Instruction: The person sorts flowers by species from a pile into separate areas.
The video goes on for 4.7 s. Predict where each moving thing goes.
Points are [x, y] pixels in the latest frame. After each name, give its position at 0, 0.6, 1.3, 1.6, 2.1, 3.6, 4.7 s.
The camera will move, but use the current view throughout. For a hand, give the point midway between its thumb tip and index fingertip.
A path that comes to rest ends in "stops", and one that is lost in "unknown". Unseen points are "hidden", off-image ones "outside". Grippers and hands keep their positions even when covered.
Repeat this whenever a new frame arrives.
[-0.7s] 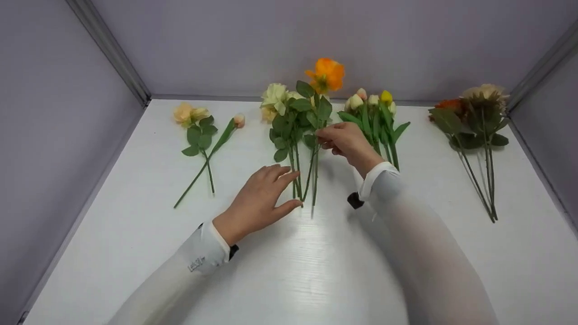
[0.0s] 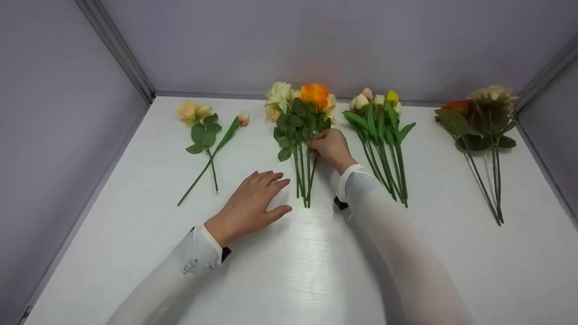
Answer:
peach rose: [205, 142] [205, 142] [205, 142] [205, 142] [206, 141] [238, 109] [325, 117]
left hand: [290, 192] [288, 191] [228, 155] [207, 154] [210, 154] [243, 128] [326, 140]
right hand: [308, 145] [309, 144] [319, 137] [298, 152] [289, 180] [315, 161] [323, 158]

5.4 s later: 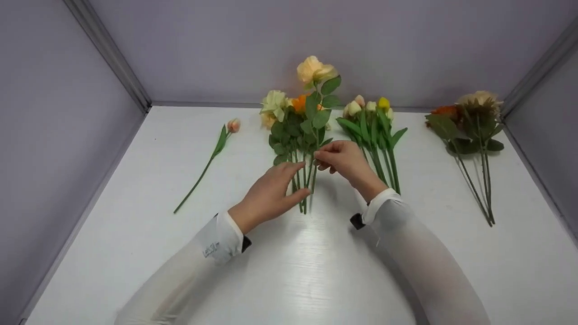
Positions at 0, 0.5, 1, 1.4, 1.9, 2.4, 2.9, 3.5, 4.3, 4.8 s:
peach rose: [318, 119] [303, 136] stops
pale pink tulip: [211, 160] [211, 160] [211, 160] [211, 160] [213, 157] [213, 156] [225, 146] [305, 141] [332, 147] [361, 133]
left hand: [308, 175] [287, 204] [271, 192] [224, 167] [209, 162] [210, 162] [227, 150] [307, 145] [333, 153] [350, 159]
right hand: [315, 153] [304, 160] [302, 165] [308, 158] [281, 173] [278, 192] [302, 180] [333, 166] [330, 171] [359, 154]

